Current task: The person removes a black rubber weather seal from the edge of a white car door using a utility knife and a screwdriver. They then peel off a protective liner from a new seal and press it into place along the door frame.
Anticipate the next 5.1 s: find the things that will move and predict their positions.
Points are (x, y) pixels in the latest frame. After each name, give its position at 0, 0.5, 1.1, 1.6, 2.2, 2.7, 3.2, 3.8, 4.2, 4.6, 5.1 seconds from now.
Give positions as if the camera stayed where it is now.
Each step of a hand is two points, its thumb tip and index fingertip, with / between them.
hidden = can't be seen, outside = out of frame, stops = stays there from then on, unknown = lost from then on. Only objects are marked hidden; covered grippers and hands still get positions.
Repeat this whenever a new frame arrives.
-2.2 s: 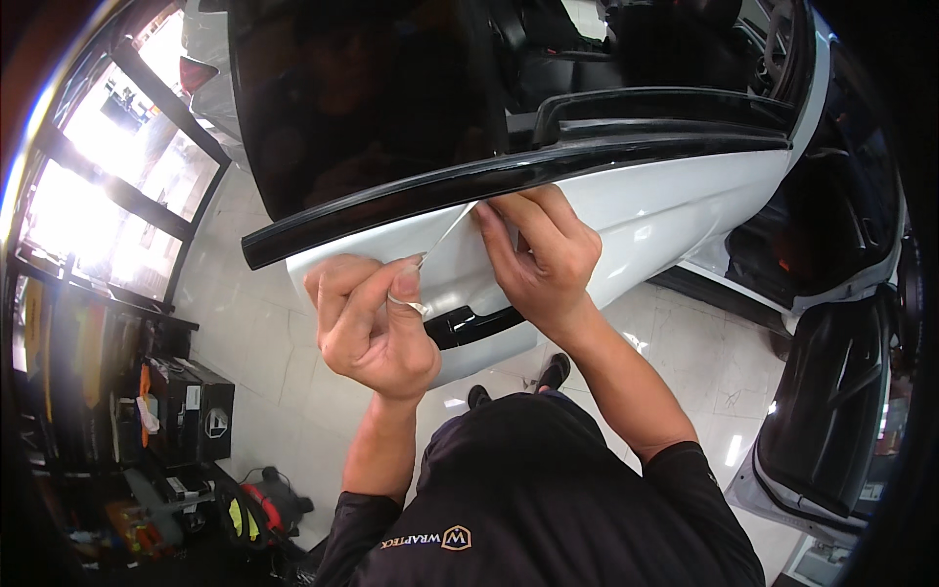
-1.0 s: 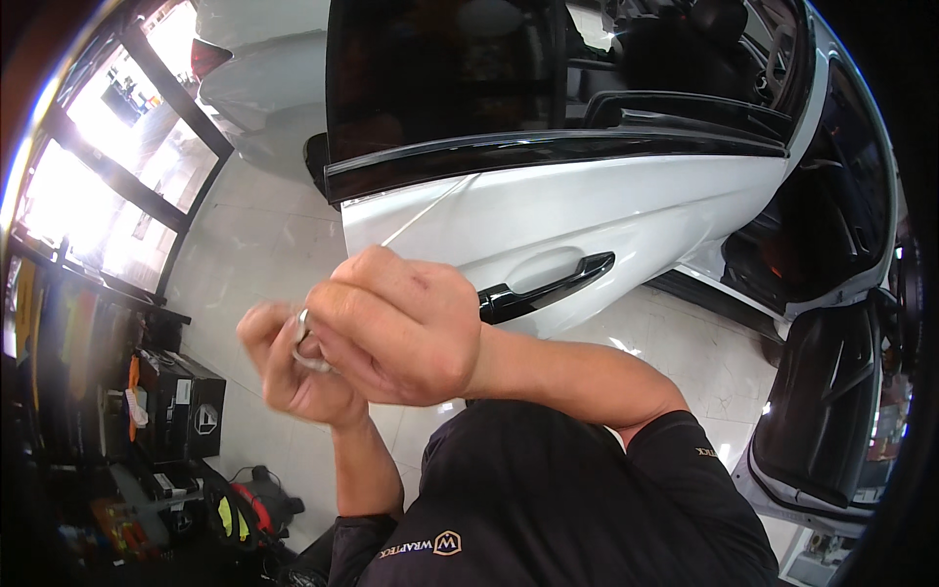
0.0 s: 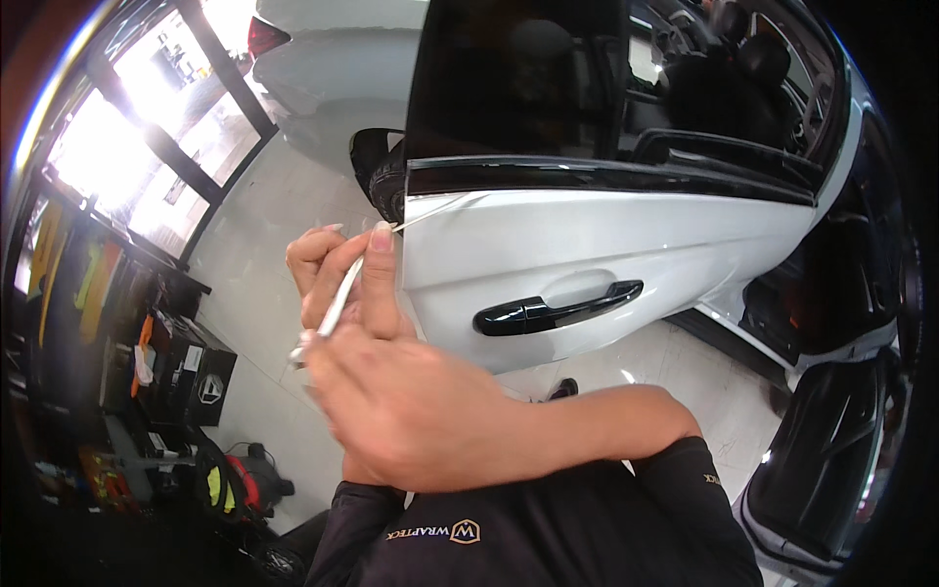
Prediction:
thin white film strip: (342, 296) (354, 258) (275, 296) (237, 324) (212, 399) hidden hidden hidden hidden hidden hidden
long black window seal trim: (602, 176) (602, 176) (602, 176) (602, 176) (602, 176) (602, 176) (737, 184) (719, 149) (673, 135) (701, 173) (681, 170)
white rear car door: (594, 257) (594, 257) (594, 257) (594, 257) (594, 257) (594, 257) (686, 263) (706, 252) (690, 246) (684, 236) (648, 243)
left hand: (383, 238)/(374, 241) (314, 288)/(310, 285) (213, 372)/(215, 359) (187, 410)/(183, 393) (190, 406)/(203, 406) (339, 436)/(328, 426) (442, 190)/(472, 129) (369, 117)/(363, 90) (324, 111)/(321, 92) (383, 195)/(383, 166) (459, 194)/(452, 159)
right hand: (339, 407)/(309, 359) (464, 233)/(467, 206) (337, 255)/(325, 247) (281, 289)/(265, 281) (261, 387)/(241, 376) (508, 364)/(488, 360) (743, 197)/(767, 173) (738, 178)/(755, 155) (731, 171)/(745, 150) (737, 188)/(737, 169) (747, 180)/(751, 174)

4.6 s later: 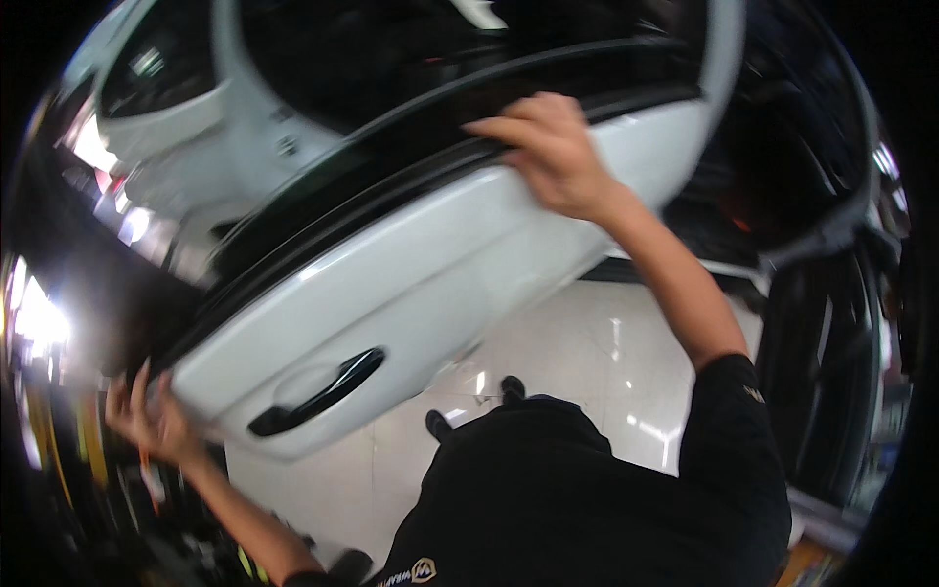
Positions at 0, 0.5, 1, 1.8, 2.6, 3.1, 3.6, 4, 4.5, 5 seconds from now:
long black window seal trim: (403, 183) (291, 262) (280, 269) (269, 286) (243, 310) (266, 295) (282, 267) (255, 286) (268, 272) (304, 282)
white rear car door: (425, 271) (353, 321) (338, 326) (307, 335) (299, 352) (282, 356) (307, 343) (312, 346) (301, 347) (379, 321)
left hand: (155, 375)/(138, 366) (174, 370)/(149, 361) (174, 366)/(152, 360) (180, 373)/(160, 361) (146, 389)/(142, 351) (149, 399)/(164, 341) (152, 358)/(157, 342) (158, 364)/(158, 352) (116, 364)/(144, 306) (174, 334)/(203, 307)
right hand: (510, 153)/(482, 132) (522, 132)/(524, 120) (499, 160)/(496, 114) (357, 250)/(310, 222) (285, 322)/(280, 302) (240, 310)/(271, 298) (279, 272)/(339, 268) (234, 307)/(277, 294) (276, 270)/(292, 270) (165, 450)/(155, 385)

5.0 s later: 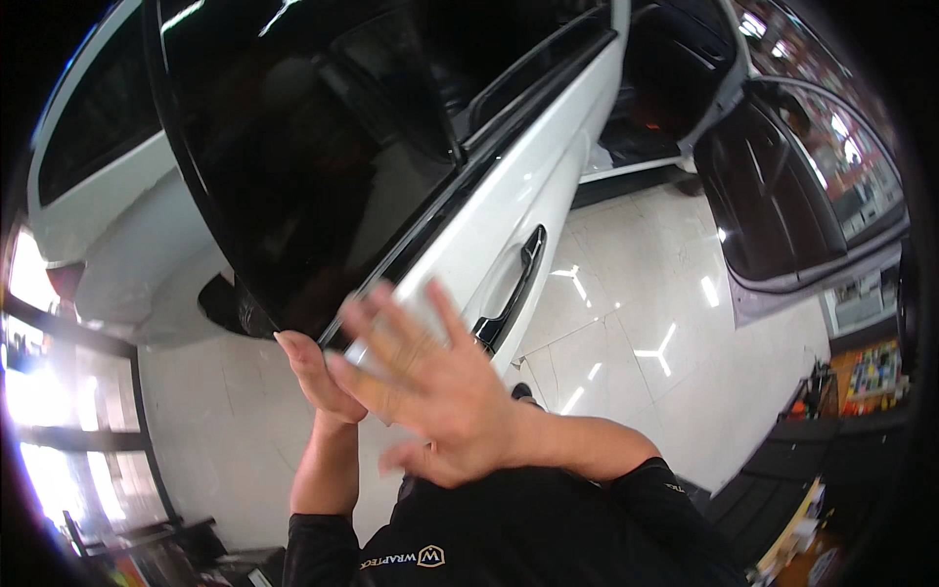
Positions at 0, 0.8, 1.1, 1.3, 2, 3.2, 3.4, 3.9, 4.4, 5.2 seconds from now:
long black window seal trim: (467, 183) (602, 65) stops
white rear car door: (514, 220) (490, 146) (475, 123) (460, 123) (464, 155) (483, 146) stops
cream plastic cup: hidden (579, 551) (579, 551) (579, 551) (560, 528) (511, 440) (518, 409) (564, 518) (540, 511) (560, 545)
left hand: (259, 355)/(286, 309) (251, 199)/(271, 179) (265, 139)/(245, 135) (249, 137)/(235, 117) (247, 230)/(264, 203) (491, 456)/(482, 432) (518, 421)/(526, 393) (544, 541)/(556, 537) (521, 526)/(526, 521) (539, 535)/(545, 538)
right hand: (376, 464)/(333, 351) (494, 349)/(481, 360) (548, 537)/(545, 536) (553, 563)/(551, 559) (555, 519)/(557, 515) (509, 521)/(510, 520) (510, 504)/(509, 502) (504, 520)/(512, 518) (512, 576)/(511, 575) (510, 577)/(507, 577)

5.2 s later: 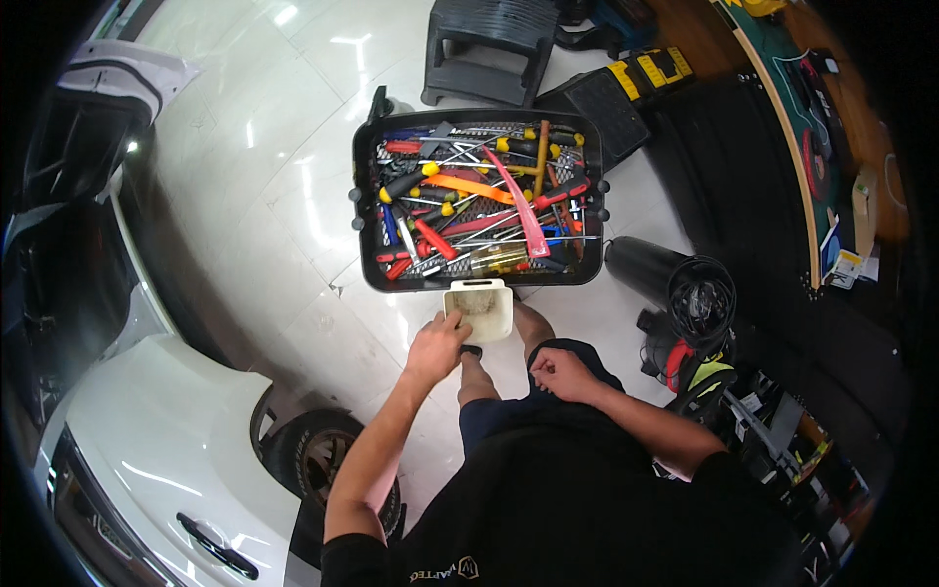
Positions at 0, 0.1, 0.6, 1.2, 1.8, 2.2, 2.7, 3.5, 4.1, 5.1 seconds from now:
white rear car door: (176, 448) (176, 448) (176, 448) (176, 448) (176, 448) (176, 448) (176, 448) (176, 448) (176, 448) (166, 429)
yellow and black screwdriver: (421, 173) (421, 173) (421, 173) (441, 164) (411, 577) (362, 574) (355, 580) (346, 586) outside (319, 583)
left hand: (457, 351)/(463, 340) (451, 341)/(457, 330) (419, 378)/(442, 358) (418, 496)/(420, 487) outside outside outside outside outside outside
right hand: (535, 371)/(535, 372) (532, 368)/(533, 369) (443, 389)/(424, 372) (425, 159)/(426, 166) (422, 586)/(396, 585) (370, 582)/(349, 581) (359, 586)/(337, 585) outside/(334, 586) outside outside/(309, 585)

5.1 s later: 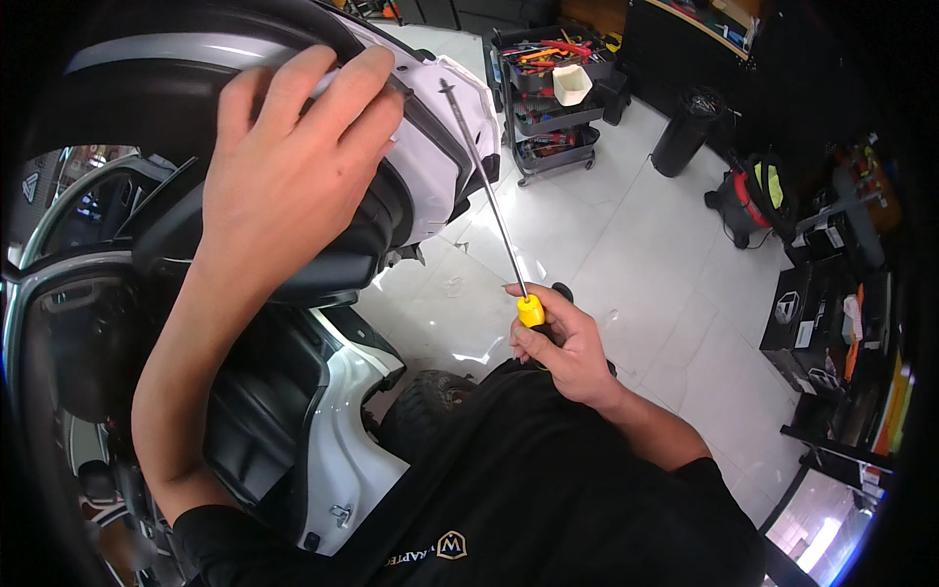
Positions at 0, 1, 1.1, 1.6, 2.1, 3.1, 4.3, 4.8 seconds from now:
white rear car door: (323, 161) (319, 158) (320, 159) (321, 156) (319, 157) (295, 148) (300, 141) (299, 136)
yellow and black screwdriver: (528, 305) (500, 299) (501, 299) (497, 305) (474, 351) (423, 386) (394, 436) (403, 440)
small dark screw: (445, 87) (409, 72) (408, 70) (410, 73) (403, 74) hidden hidden hidden
left hand: (363, 135)/(386, 93) (341, 151)/(367, 120) (342, 150)/(368, 119) (345, 148)/(371, 118) (352, 148)/(375, 116) (463, 515)/(375, 447) (408, 561)/(349, 538) (433, 556)/(377, 543)
right hand: (517, 333)/(508, 290) (489, 326)/(478, 283) (490, 326)/(478, 284) (486, 335)/(472, 288) (496, 364)/(449, 350) (440, 389)/(383, 383) (423, 107)/(386, 85) (432, 126)/(384, 91)

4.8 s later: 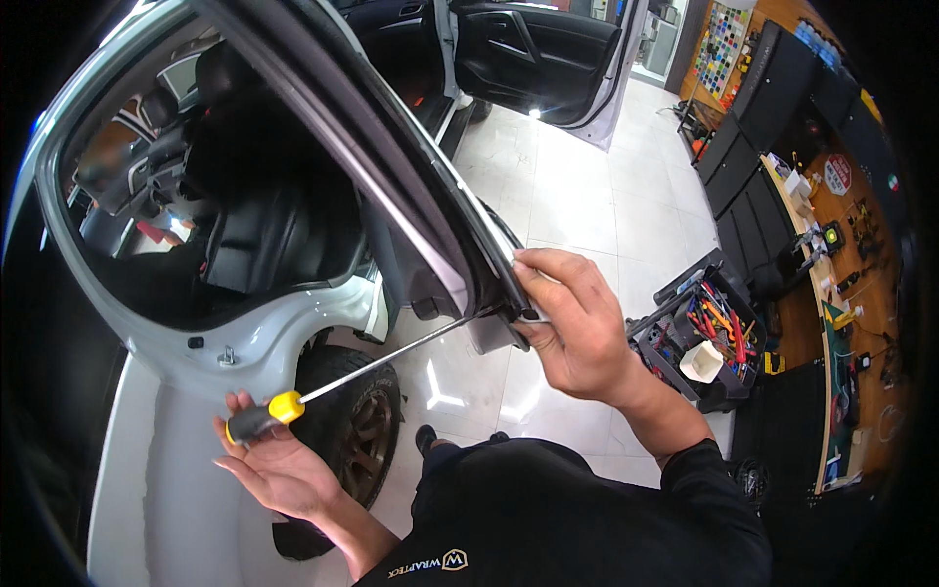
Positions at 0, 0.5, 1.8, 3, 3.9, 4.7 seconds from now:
long black window seal trim: (462, 198) (463, 184) (470, 188) (453, 174) hidden hidden
white rear car door: (448, 220) (474, 192) (474, 197) (457, 203) (451, 233) (447, 226)
yellow and black screwdriver: (289, 405) (271, 408) (307, 415) (328, 412) (322, 417) (310, 411)
left hand: (222, 458)/(213, 415) (222, 445)/(214, 404) (307, 442)/(290, 415) (341, 425)/(331, 428) (338, 425)/(312, 398) (332, 449)/(314, 429)
right hand: (520, 323)/(523, 271) (487, 351)/(486, 242) (515, 327)/(508, 237) (513, 322)/(501, 238) (538, 323)/(513, 237) (533, 312)/(510, 231)

